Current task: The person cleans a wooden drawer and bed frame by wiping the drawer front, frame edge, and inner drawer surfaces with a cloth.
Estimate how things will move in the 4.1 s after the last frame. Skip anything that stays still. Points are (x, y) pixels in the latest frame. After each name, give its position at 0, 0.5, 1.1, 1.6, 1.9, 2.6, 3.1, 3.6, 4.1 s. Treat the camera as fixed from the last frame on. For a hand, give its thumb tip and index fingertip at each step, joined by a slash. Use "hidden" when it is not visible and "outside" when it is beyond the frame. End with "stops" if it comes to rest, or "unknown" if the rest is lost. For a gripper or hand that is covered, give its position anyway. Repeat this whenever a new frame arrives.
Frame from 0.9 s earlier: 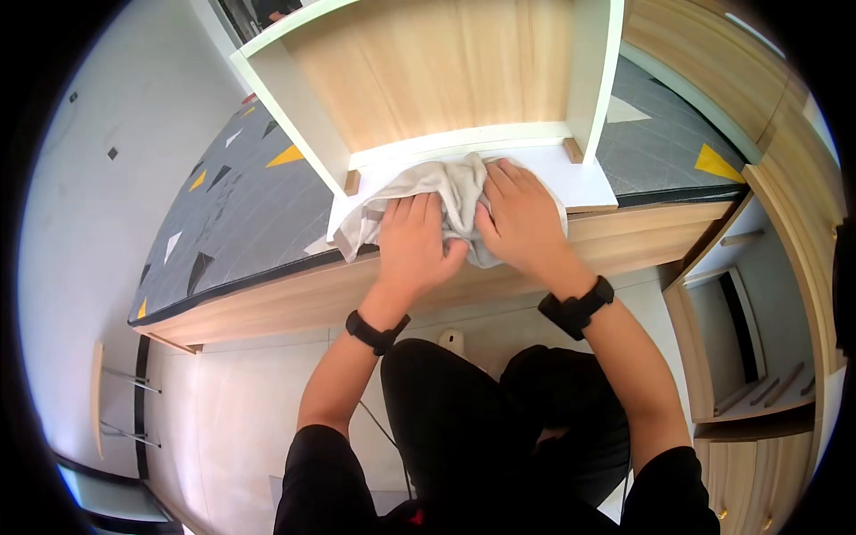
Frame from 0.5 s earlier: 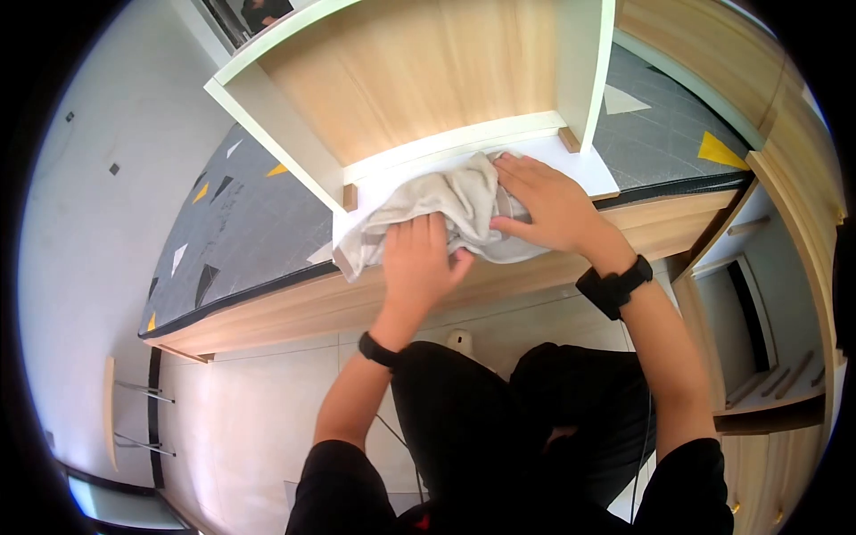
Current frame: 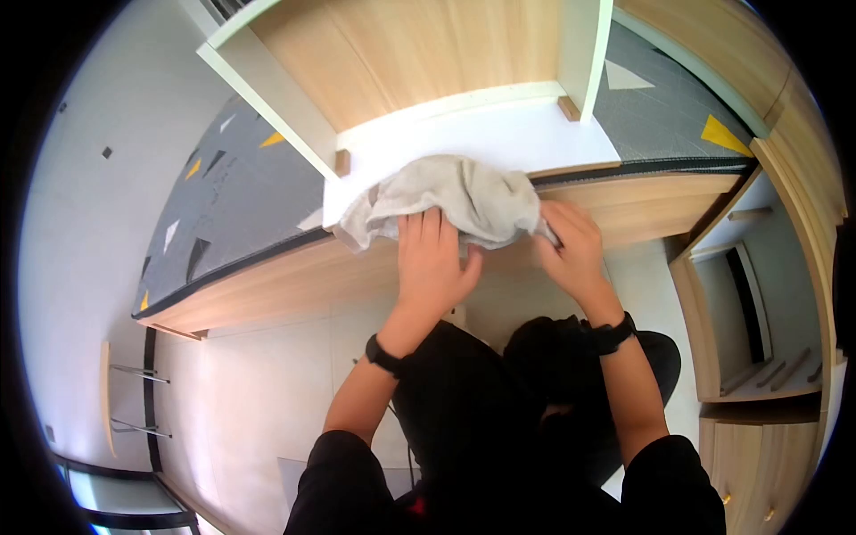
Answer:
light grey striped cloth: (448, 201) (512, 229) (502, 218) (497, 106) (453, 114) (466, 160) (467, 163) (478, 169) (471, 157)
wooden drawer with white sides: (417, 74) (425, 62) (425, 62) (425, 62) (425, 62) (418, 53) (420, 50) (426, 50) (414, 57)
left hand: (472, 246)/(456, 216) (515, 256)/(512, 231) (515, 233)/(519, 202) (405, 96)/(402, 61) (395, 65)/(384, 49) (466, 173)/(437, 125) (468, 184)/(448, 144) (460, 176)/(451, 144) (420, 134)/(402, 149)
right hand: (537, 233)/(540, 210) (568, 246)/(577, 230) (540, 270)/(549, 263) (633, 100)/(639, 52) (546, 68)/(554, 41) (463, 133)/(467, 106) (473, 141)/(489, 124) (474, 132)/(488, 127) (471, 97)/(479, 115)

